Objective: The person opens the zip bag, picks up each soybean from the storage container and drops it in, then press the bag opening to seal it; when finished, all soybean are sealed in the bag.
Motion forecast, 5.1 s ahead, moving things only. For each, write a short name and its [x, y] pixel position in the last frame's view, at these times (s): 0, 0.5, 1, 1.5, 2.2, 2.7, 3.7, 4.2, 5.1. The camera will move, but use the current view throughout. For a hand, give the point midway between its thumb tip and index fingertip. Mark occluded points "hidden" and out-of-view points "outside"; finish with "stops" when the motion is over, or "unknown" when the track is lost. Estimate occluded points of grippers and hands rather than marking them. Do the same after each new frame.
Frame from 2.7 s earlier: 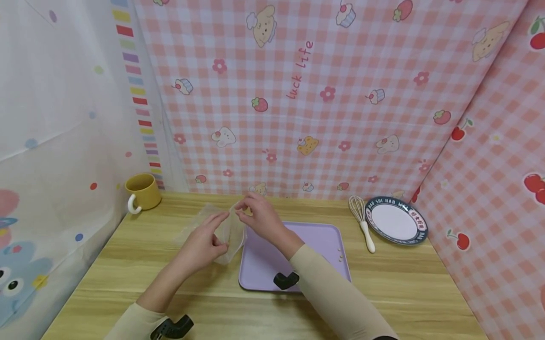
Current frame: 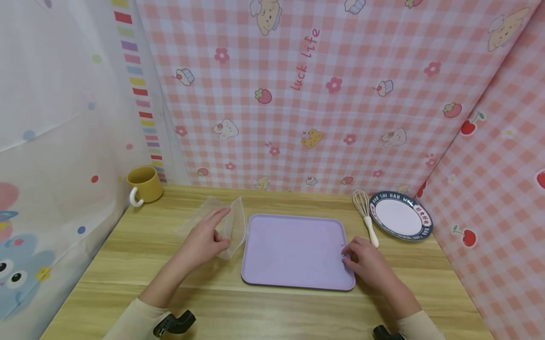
soybean: hidden hidden hidden [323, 243] [287, 226] [256, 214] [238, 205] hidden hidden
right hand: [339, 254] [339, 255] [335, 251] [321, 240] [286, 225] [256, 212] [240, 203] [240, 202] [276, 218]

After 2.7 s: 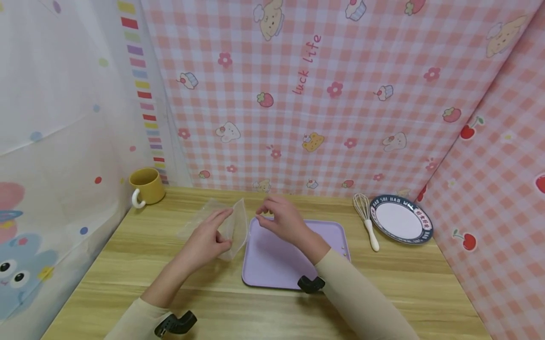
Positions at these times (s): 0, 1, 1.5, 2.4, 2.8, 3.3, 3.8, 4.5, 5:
soybean: [257, 215] [240, 207] hidden hidden hidden hidden hidden hidden hidden
right hand: [257, 214] [241, 204] [242, 204] [277, 220] [316, 235] [339, 247] [339, 252] stops

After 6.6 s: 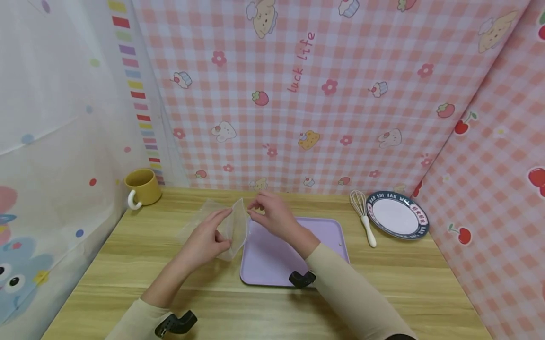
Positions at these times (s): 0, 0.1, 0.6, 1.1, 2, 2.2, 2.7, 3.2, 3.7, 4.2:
right hand: [250, 209] [246, 208] [240, 207] [240, 205] [274, 213] [285, 218] [302, 225] [321, 231] [333, 237] [335, 239]

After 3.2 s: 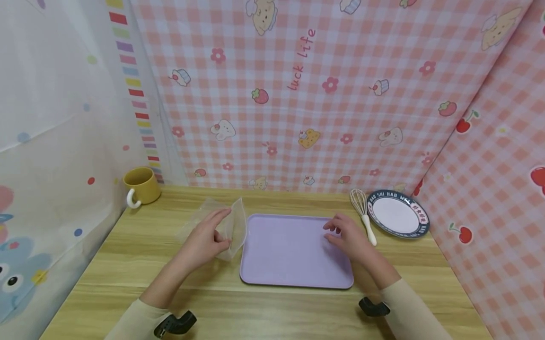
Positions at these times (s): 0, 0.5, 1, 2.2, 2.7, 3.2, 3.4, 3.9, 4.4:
soybean: hidden hidden hidden hidden [325, 236] [284, 222] [267, 219] [241, 210] [237, 206]
right hand: [321, 230] [333, 236] [335, 239] [336, 241] [323, 233] [283, 220] [266, 216] [242, 208] [239, 204]

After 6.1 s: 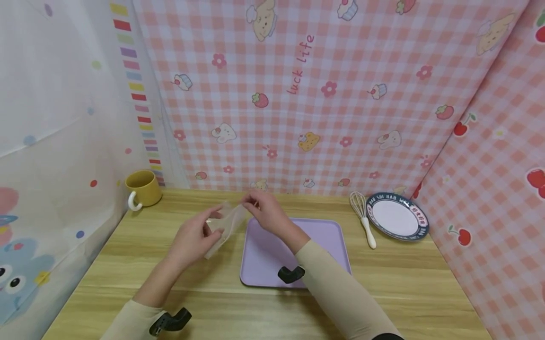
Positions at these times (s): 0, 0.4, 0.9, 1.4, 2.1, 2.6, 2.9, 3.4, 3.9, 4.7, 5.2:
clear plastic zip bag: [220, 227] [223, 222] [228, 217] [238, 209] [275, 226] [269, 228] [269, 230] [269, 229] [271, 231] [273, 237] [275, 239]
left hand: [226, 216] [223, 226] [209, 212] [213, 190] [242, 192] [244, 190] [241, 192] [244, 187] [251, 200] [255, 206] [260, 208]
right hand: [242, 202] [245, 201] [254, 192] [270, 182] [308, 183] [304, 198] [306, 199] [300, 201] [298, 203] [295, 206] [292, 209]

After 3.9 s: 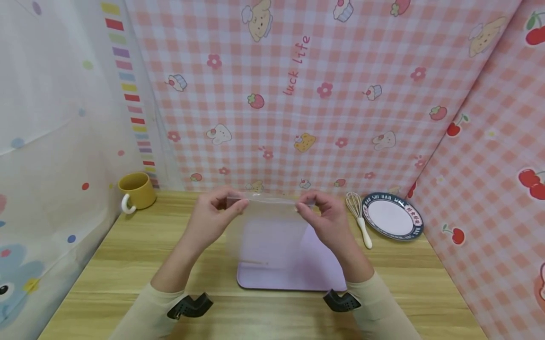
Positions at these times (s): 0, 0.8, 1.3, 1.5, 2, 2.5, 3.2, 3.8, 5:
clear plastic zip bag: [268, 233] [271, 239] [272, 241] [272, 242] [272, 244] [272, 249] [266, 248] [261, 240] [212, 242]
left hand: [248, 201] [252, 208] [257, 210] [258, 211] [264, 215] [270, 219] [253, 210] [230, 206] [179, 200]
right hand: [295, 204] [292, 207] [289, 210] [284, 212] [280, 214] [275, 218] [290, 215] [299, 211] [257, 198]

